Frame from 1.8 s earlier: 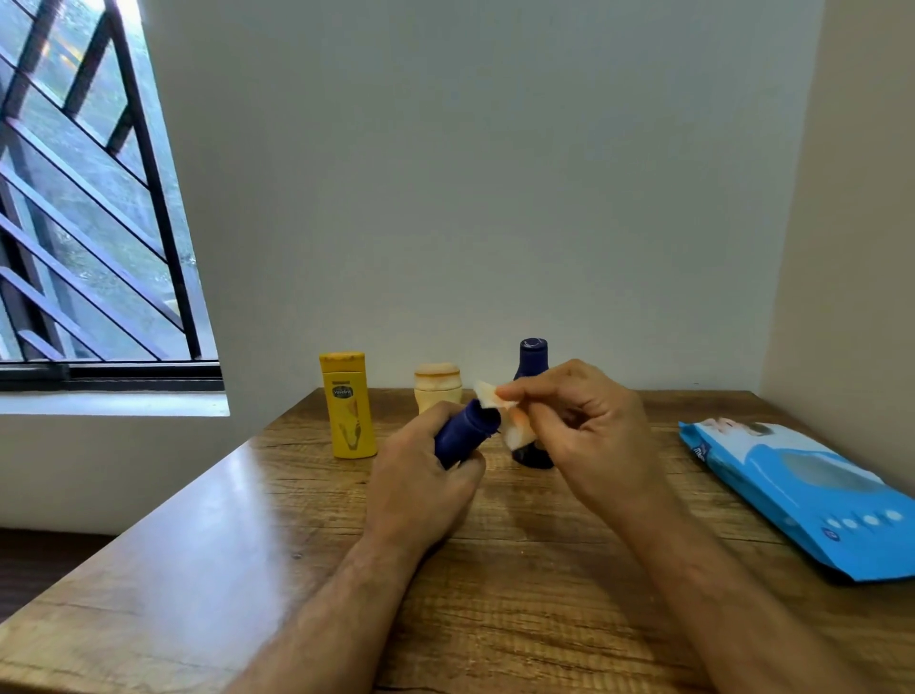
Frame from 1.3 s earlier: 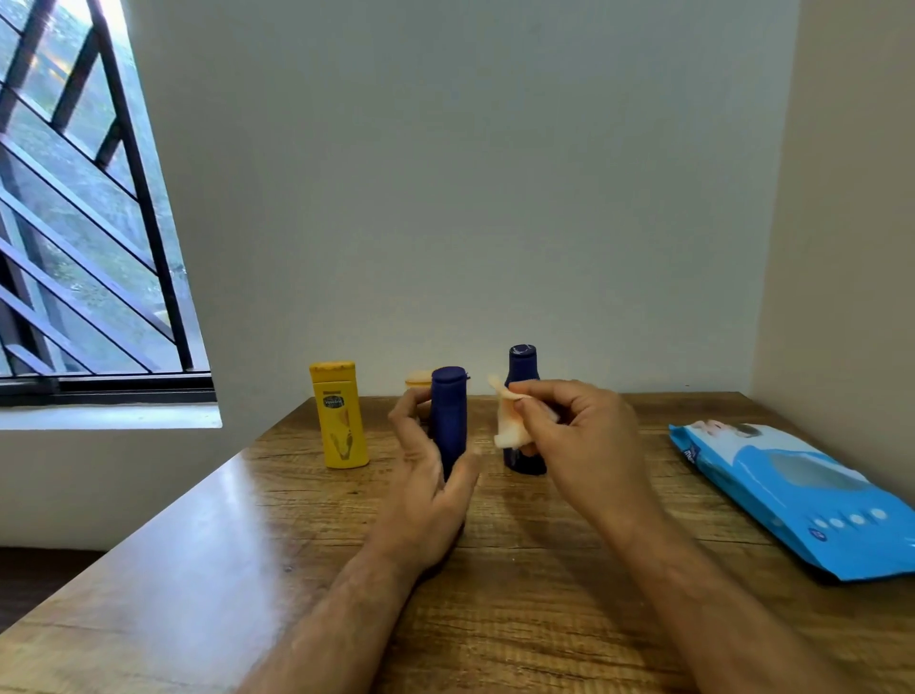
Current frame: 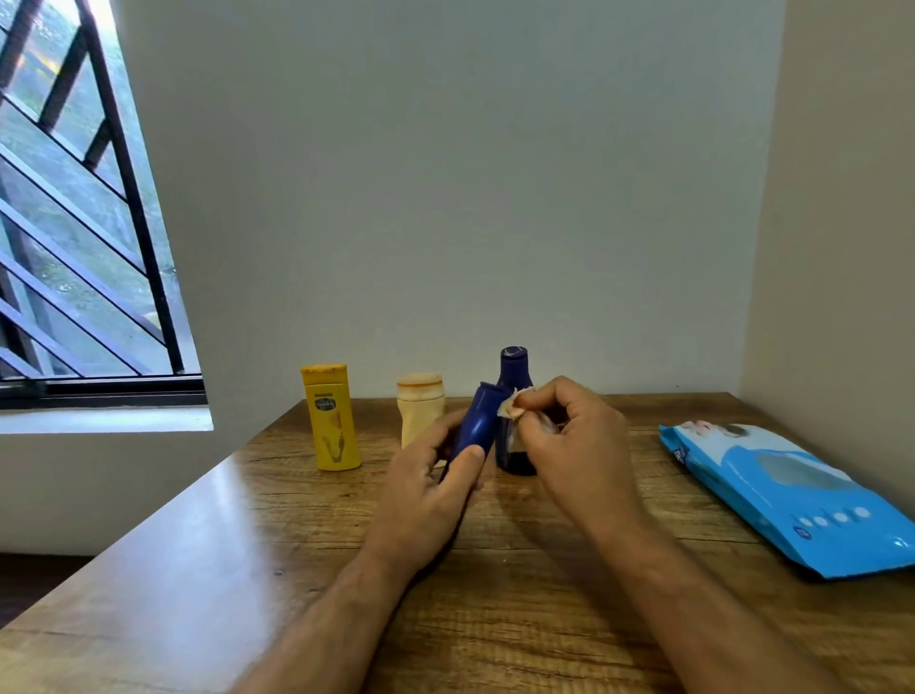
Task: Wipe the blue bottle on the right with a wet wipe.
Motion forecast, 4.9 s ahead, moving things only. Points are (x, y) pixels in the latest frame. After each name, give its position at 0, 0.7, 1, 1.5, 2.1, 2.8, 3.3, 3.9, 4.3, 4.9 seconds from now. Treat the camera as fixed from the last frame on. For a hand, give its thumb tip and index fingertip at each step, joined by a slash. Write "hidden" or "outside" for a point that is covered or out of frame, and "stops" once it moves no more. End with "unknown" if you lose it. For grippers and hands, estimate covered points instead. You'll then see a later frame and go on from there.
dark blue lotion bottle with label: (476, 429) (450, 503) (472, 491) (476, 466) (460, 444) (464, 449) (443, 450) (446, 438) (453, 438) (455, 433)
stained white wet wipe: (512, 408) (468, 424) (498, 395) (492, 416) (506, 443) (494, 428) (478, 436) (485, 454) (482, 425) (497, 476)
left hand: (481, 443)/(488, 407) (486, 465)/(479, 434) (476, 437)/(493, 445) (443, 439)/(473, 414) (506, 467)/(476, 418) (459, 482)/(451, 437) (452, 477)/(442, 429) (467, 467)/(447, 419) (448, 424)/(435, 388) (489, 469)/(460, 420)
right hand: (518, 408)/(512, 399) (478, 438)/(467, 424) (502, 408)/(497, 393) (498, 416)/(489, 404) (495, 422)/(483, 415) (494, 425)/(482, 406) (480, 441)/(469, 431) (481, 431)/(477, 423) (484, 427)/(478, 423) (481, 436)/(478, 436)

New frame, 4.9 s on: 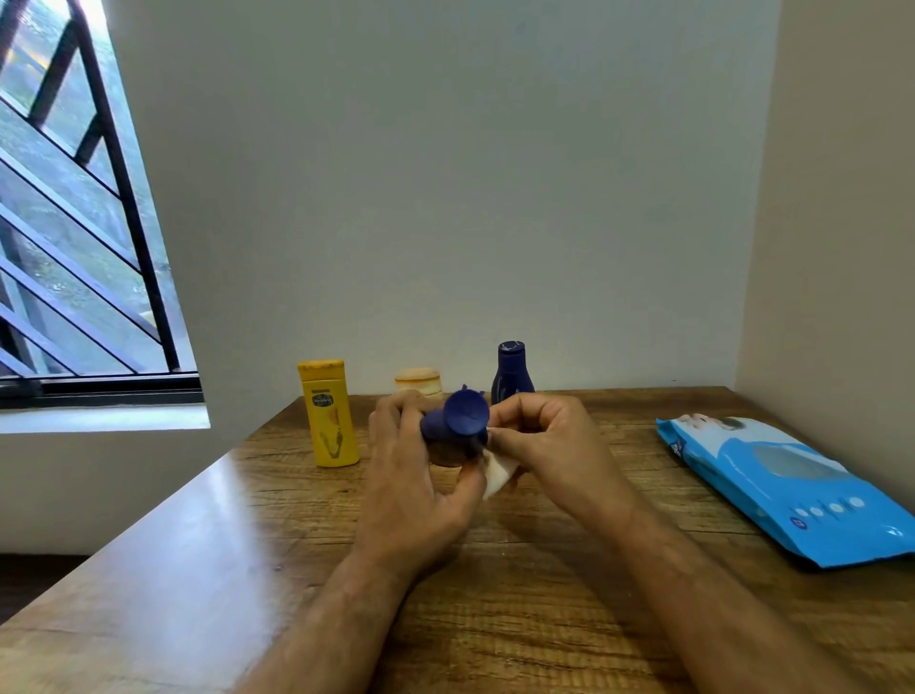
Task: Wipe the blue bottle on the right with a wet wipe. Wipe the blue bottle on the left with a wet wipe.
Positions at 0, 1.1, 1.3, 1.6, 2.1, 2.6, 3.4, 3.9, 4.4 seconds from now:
dark blue lotion bottle with label: (455, 425) (587, 428) (614, 418) (615, 399) (617, 392) (597, 394) stops
dark blue bottle: (512, 376) (512, 376) (512, 376) (512, 376) (512, 376) (512, 376) (529, 401) (484, 437) (485, 446)
stained white wet wipe: (496, 469) (628, 396) (657, 395) (648, 399) (642, 397) (601, 389) (578, 391) (544, 397) (510, 398)
left hand: (488, 463)/(459, 414) (603, 471)/(551, 417) (627, 458)/(572, 423) (629, 434)/(577, 420) (631, 439)/(578, 423) (593, 476)/(559, 438) (563, 422)/(505, 396) (539, 460)/(495, 403) (529, 434)/(513, 403)
right hand: (480, 430)/(477, 430) (644, 377)/(643, 366) (673, 373)/(670, 365) (668, 380)/(664, 367) (660, 379)/(654, 368) (618, 388)/(610, 371) (574, 385)/(579, 368) (551, 384)/(551, 359) (527, 405)/(514, 384)

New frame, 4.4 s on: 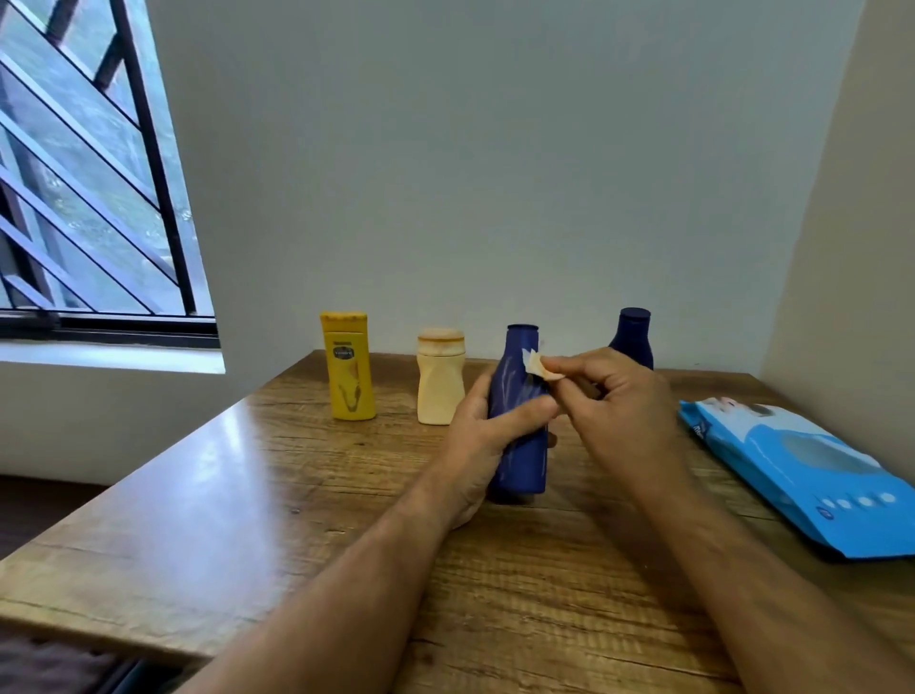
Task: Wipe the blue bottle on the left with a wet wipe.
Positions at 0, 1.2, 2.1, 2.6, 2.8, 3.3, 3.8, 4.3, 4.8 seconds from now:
dark blue bottle: (519, 411) (481, 391) (477, 385) (468, 377) (497, 388) (470, 370) (450, 370) (487, 390) (493, 384)
stained white wet wipe: (540, 366) (496, 406) (499, 407) (485, 379) (499, 359) (477, 370) (460, 390) (484, 360) (503, 349)
left hand: (558, 404)/(541, 372) (454, 353)/(498, 365) (456, 350)/(499, 357) (447, 344)/(481, 328) (476, 349)/(512, 346) (449, 334)/(479, 323) (425, 337)/(474, 345) (469, 348)/(511, 350) (480, 345)/(516, 347)
right hand: (557, 374)/(546, 352) (517, 408)/(492, 390) (495, 416)/(491, 365) (489, 419)/(482, 380) (511, 386)/(504, 346) (499, 407)/(478, 358) (472, 442)/(449, 394) (506, 404)/(483, 359) (517, 381)/(505, 339)

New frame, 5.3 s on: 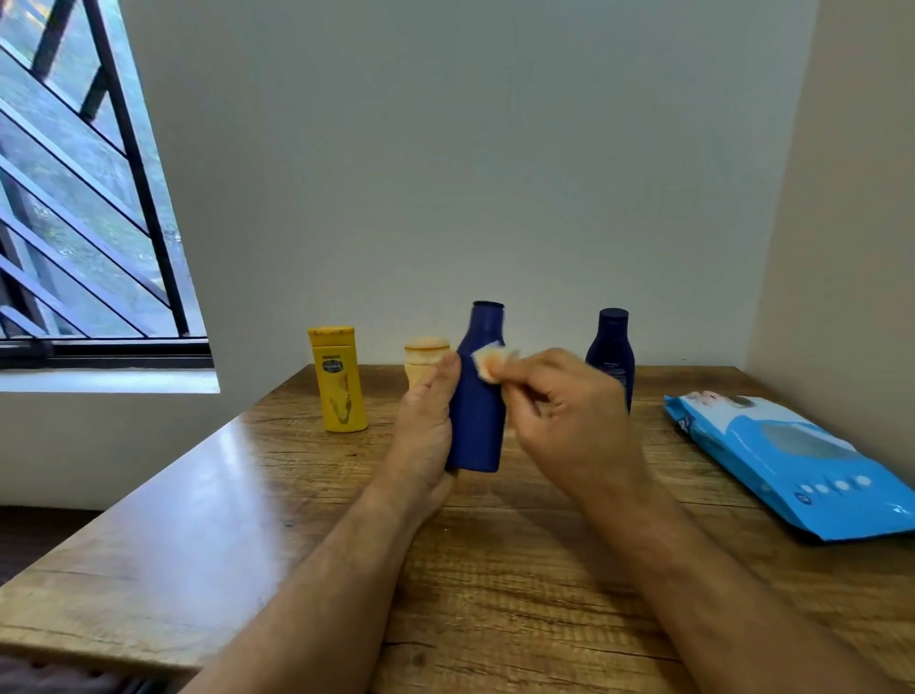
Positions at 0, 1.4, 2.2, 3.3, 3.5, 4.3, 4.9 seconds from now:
dark blue bottle: (479, 389) (477, 381) (489, 391) (498, 410) (488, 397) (480, 381) (475, 390)
stained white wet wipe: (492, 362) (467, 403) (493, 375) (505, 352) (504, 355) (471, 439) (476, 407)
left hand: (458, 352)/(487, 356) (460, 372)/(487, 352) (463, 372)/(496, 357) (514, 411)/(514, 363) (492, 394)/(502, 351) (474, 381)/(491, 360) (459, 375)/(484, 357)
right hand: (506, 381)/(494, 356) (475, 426)/(459, 402) (493, 391)/(490, 381) (513, 377)/(505, 348) (514, 381)/(501, 356) (478, 449)/(465, 441) (483, 426)/(471, 413)

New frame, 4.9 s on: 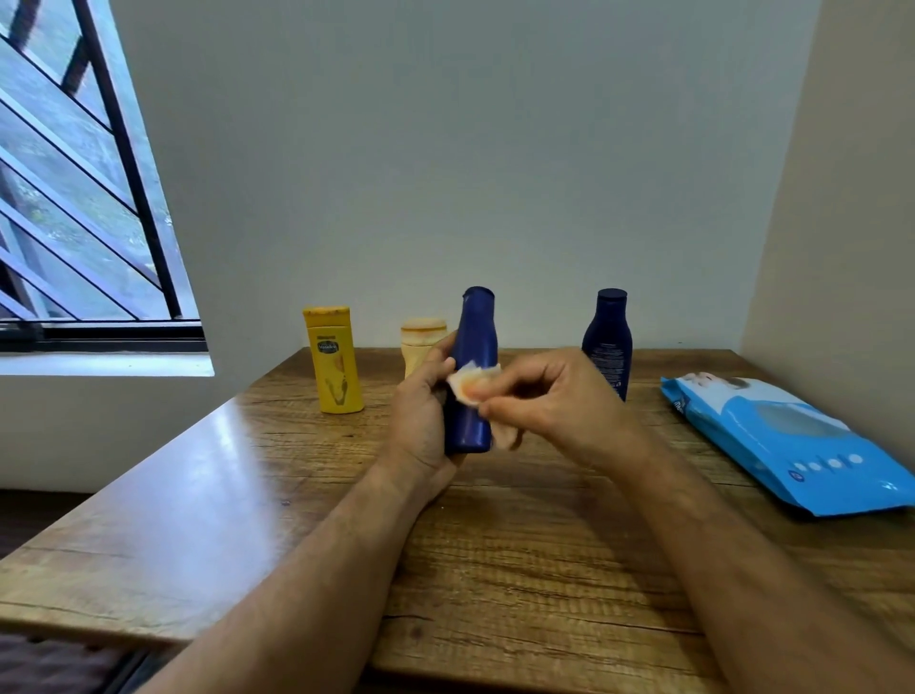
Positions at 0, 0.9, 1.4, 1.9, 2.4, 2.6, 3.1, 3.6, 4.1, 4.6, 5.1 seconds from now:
dark blue bottle: (472, 369) (502, 389) (485, 361) (489, 368) (493, 351) (492, 357) (485, 367) (503, 371) (505, 376) (507, 380) (498, 380)
stained white wet wipe: (473, 385) (529, 319) (502, 323) (507, 313) (548, 308) (533, 314) (501, 340) (526, 306) (529, 318) (532, 337) (519, 346)
left hand: (456, 354)/(481, 336) (522, 408)/(505, 339) (525, 385)/(469, 318) (513, 390)/(484, 326) (512, 389)/(471, 321) (532, 388)/(483, 324) (483, 348)/(494, 324) (495, 360)/(476, 303) (468, 393)/(508, 325) (551, 392)/(526, 340) (512, 405)/(499, 357)
right hand: (480, 404)/(468, 391) (535, 337)/(523, 313) (520, 345)/(503, 325) (515, 341)/(504, 315) (540, 337)/(535, 311) (529, 339)/(521, 317) (505, 357)/(498, 344) (534, 326)/(529, 308) (540, 324)/(536, 316) (542, 334)/(536, 336) (527, 347)/(519, 335)

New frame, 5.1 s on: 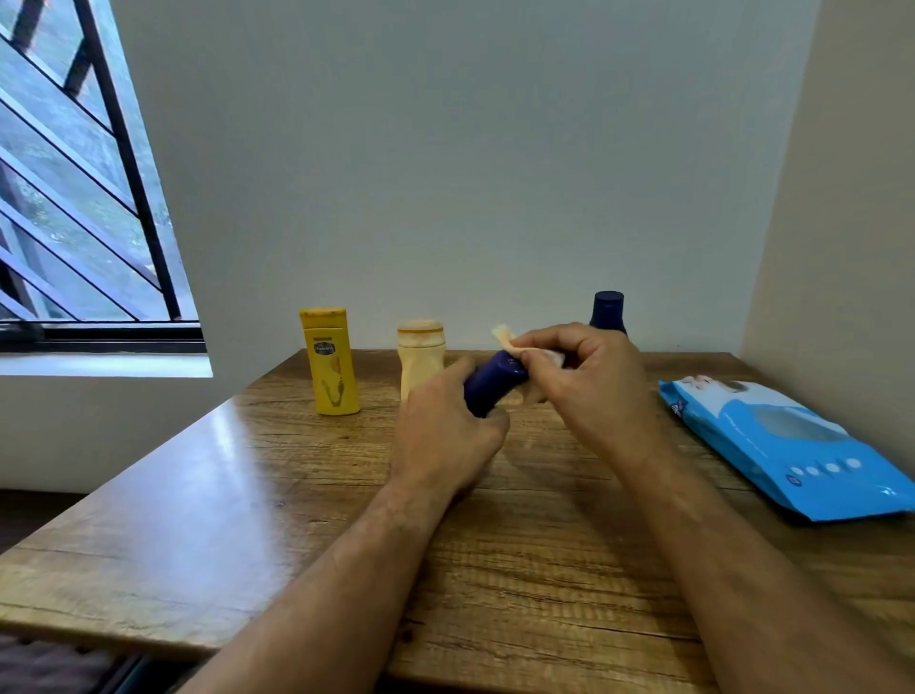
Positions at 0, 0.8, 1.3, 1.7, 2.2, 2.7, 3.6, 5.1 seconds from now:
dark blue bottle: (493, 382) (467, 379) (464, 372) (476, 367) (476, 385) (496, 396) (484, 363) (482, 380)
stained white wet wipe: (515, 348) (489, 359) (493, 375) (508, 344) (496, 350) (509, 346) (544, 332) (525, 371)
left hand: (507, 408)/(495, 359) (484, 399)/(481, 360) (491, 388)/(492, 341) (503, 391)/(492, 340) (495, 352)/(480, 335) (487, 348)/(498, 341) (497, 385)/(469, 349) (518, 392)/(503, 372)
right hand: (522, 349)/(514, 337) (494, 364)/(483, 352) (492, 363)/(481, 356) (517, 342)/(509, 331) (505, 360)/(496, 354) (517, 358)/(510, 347) (558, 321)/(551, 305) (535, 342)/(521, 332)

